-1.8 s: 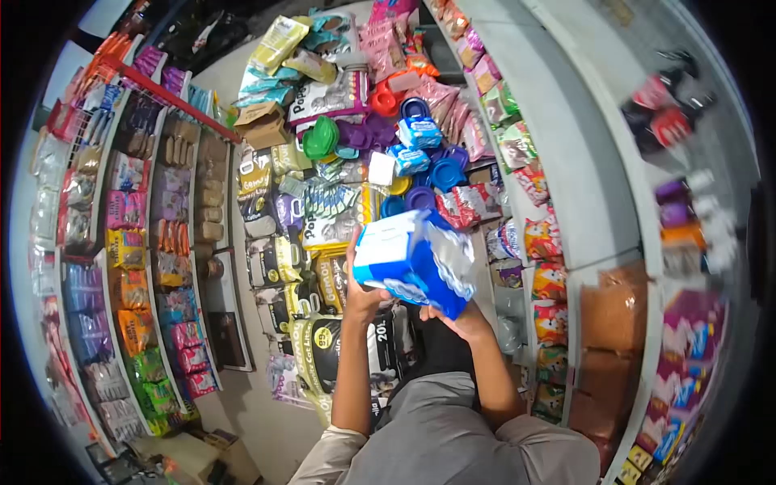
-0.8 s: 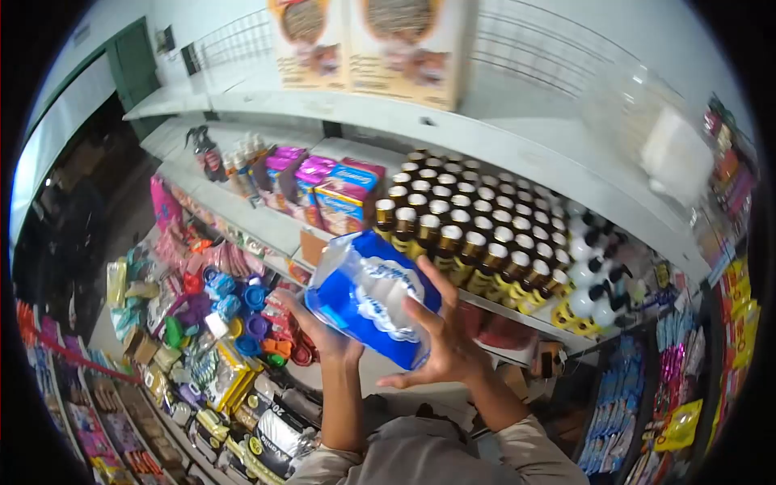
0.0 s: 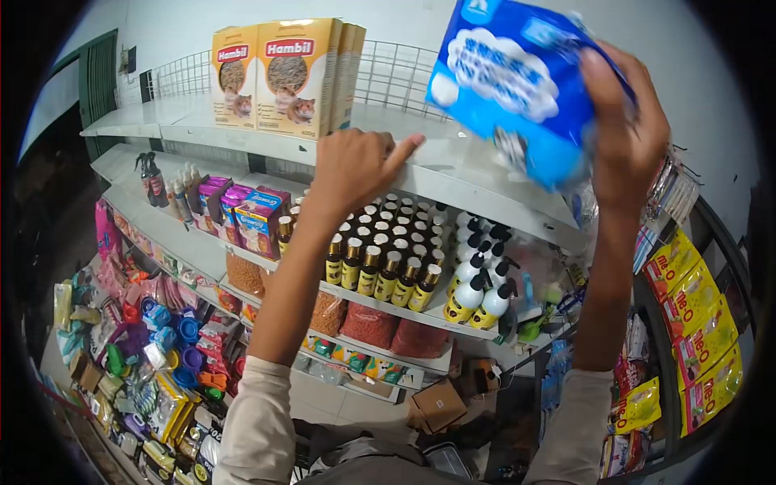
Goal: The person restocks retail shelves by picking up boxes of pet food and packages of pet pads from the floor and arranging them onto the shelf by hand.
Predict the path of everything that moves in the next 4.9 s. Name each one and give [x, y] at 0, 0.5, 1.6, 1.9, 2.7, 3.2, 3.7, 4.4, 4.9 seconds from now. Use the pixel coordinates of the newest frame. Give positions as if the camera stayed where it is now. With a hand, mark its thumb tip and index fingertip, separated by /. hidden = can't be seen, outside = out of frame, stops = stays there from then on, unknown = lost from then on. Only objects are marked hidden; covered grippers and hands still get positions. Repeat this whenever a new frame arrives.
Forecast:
blue pet pad package: [524, 87] [418, 62] [435, 100] stops
clear bag of white pads: [533, 170] [533, 170] [527, 157] [537, 142] [522, 141] [516, 138] [527, 142] [513, 138] [514, 136]
left hand: [407, 141]/[379, 146] [401, 141]/[371, 164] [410, 140]/[386, 156] [413, 139]/[389, 151] [410, 140]/[387, 147] [510, 142]/[468, 64] [508, 174]/[562, 140] [516, 176]/[560, 140] [511, 167]/[556, 135]
right hand: [595, 67]/[586, 47] [407, 37]/[438, 27] [550, 176]/[557, 157] [553, 162]/[566, 142] [564, 143]/[583, 135] [549, 128]/[555, 117] [590, 120]/[541, 112] [556, 113]/[522, 112] [585, 128]/[559, 128]

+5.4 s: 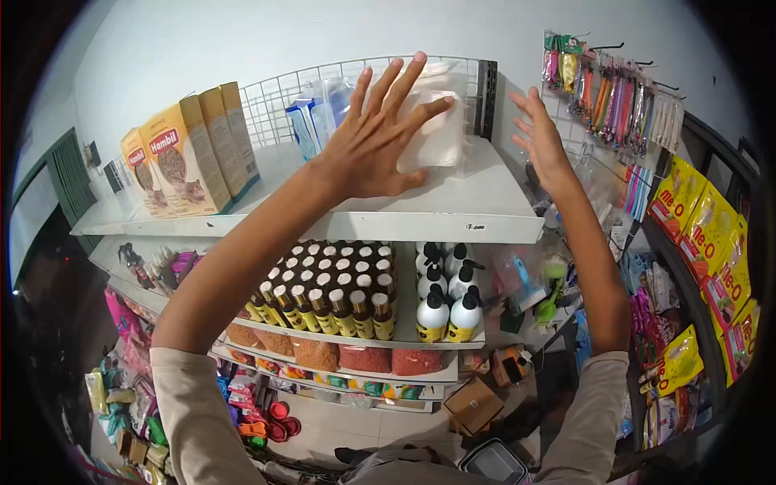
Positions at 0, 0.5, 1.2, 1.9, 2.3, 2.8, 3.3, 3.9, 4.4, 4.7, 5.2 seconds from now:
light blue pet diaper package: [200, 400] [200, 400] [200, 400] [200, 400] [200, 400] [200, 400] [200, 400] [213, 410] [192, 422] [204, 418] [216, 388]
left hand: [422, 168]/[452, 102] [424, 169]/[438, 101] [216, 248]/[202, 220] [158, 417]/[162, 416] [154, 433]/[158, 431] [202, 442]/[209, 443] [204, 443]/[210, 445] [199, 438]/[207, 441] [177, 419]/[176, 424] [198, 414]/[177, 424] [198, 392]/[175, 372]
right hand: [537, 91]/[516, 97] [536, 101]/[516, 102] [433, 341]/[431, 252] [190, 358]/[191, 365] [189, 366]/[186, 370] [214, 406]/[217, 411] [193, 401]/[204, 407] [208, 403]/[211, 412] [190, 406]/[195, 415] [203, 393]/[206, 402] [234, 367]/[233, 364]

